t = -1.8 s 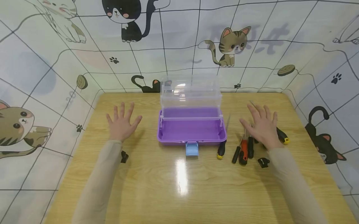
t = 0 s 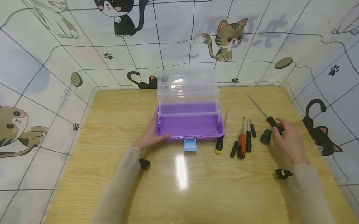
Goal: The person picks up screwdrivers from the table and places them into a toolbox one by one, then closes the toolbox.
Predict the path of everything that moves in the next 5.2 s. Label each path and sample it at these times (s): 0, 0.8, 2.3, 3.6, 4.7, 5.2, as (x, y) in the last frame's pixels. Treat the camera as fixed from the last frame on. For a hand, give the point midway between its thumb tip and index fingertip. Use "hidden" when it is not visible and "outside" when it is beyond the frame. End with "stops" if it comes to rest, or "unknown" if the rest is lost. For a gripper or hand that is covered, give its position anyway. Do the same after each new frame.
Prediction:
long screwdriver with black and yellow handle: (270, 119) (269, 119) (271, 122) (266, 114) (258, 110) (246, 110)
right hand: (278, 123) (282, 124) (278, 124) (272, 118) (266, 113) (256, 112)

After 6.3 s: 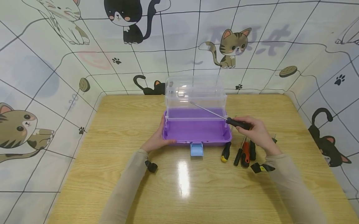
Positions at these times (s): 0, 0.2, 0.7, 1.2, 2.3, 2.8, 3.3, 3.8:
long screwdriver with black and yellow handle: (229, 121) (227, 122) (221, 124) (216, 126) (204, 132) (204, 135) stops
right hand: (238, 124) (236, 125) (231, 127) (225, 128) (213, 133) (212, 135) (211, 136) (210, 134)

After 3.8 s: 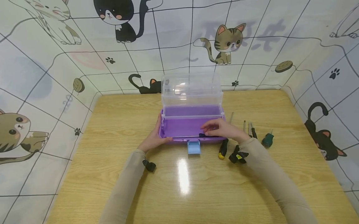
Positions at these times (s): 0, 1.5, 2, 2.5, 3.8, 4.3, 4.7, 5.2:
right hand: (206, 131) (229, 125) (236, 127) (242, 133) (250, 146) (248, 146) (246, 145) (245, 141)

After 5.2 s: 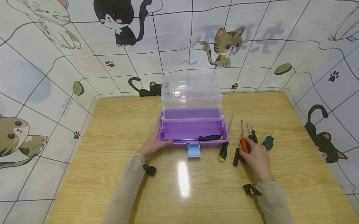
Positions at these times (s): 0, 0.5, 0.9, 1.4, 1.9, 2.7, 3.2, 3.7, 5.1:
screwdriver with red and black handle: (243, 142) (243, 140) (243, 138) (245, 132) (244, 130) (244, 125) (243, 122) (240, 118) (220, 124)
right hand: (246, 144) (248, 143) (249, 141) (251, 136) (250, 133) (249, 128) (249, 126) (247, 122) (228, 127)

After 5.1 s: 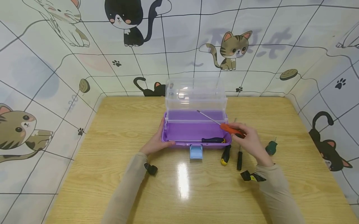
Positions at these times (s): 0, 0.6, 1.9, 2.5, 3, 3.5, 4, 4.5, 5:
screwdriver with red and black handle: (224, 127) (221, 130) (207, 132) (201, 134) stops
right hand: (232, 130) (229, 133) (214, 133) (207, 135) (205, 136) (207, 133) (216, 130) (225, 130) (232, 132)

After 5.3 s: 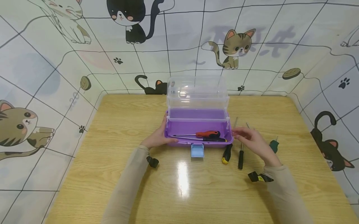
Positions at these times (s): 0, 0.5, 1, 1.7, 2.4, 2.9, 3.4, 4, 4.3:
medium screwdriver with black and yellow handle: (229, 147) (229, 147) (229, 147) (229, 147) (233, 146) (235, 145) (237, 140) (239, 136) (240, 135)
right hand: (237, 133) (239, 138) (236, 145) (232, 147) (233, 147) (236, 148) (241, 144) (243, 140) (244, 139)

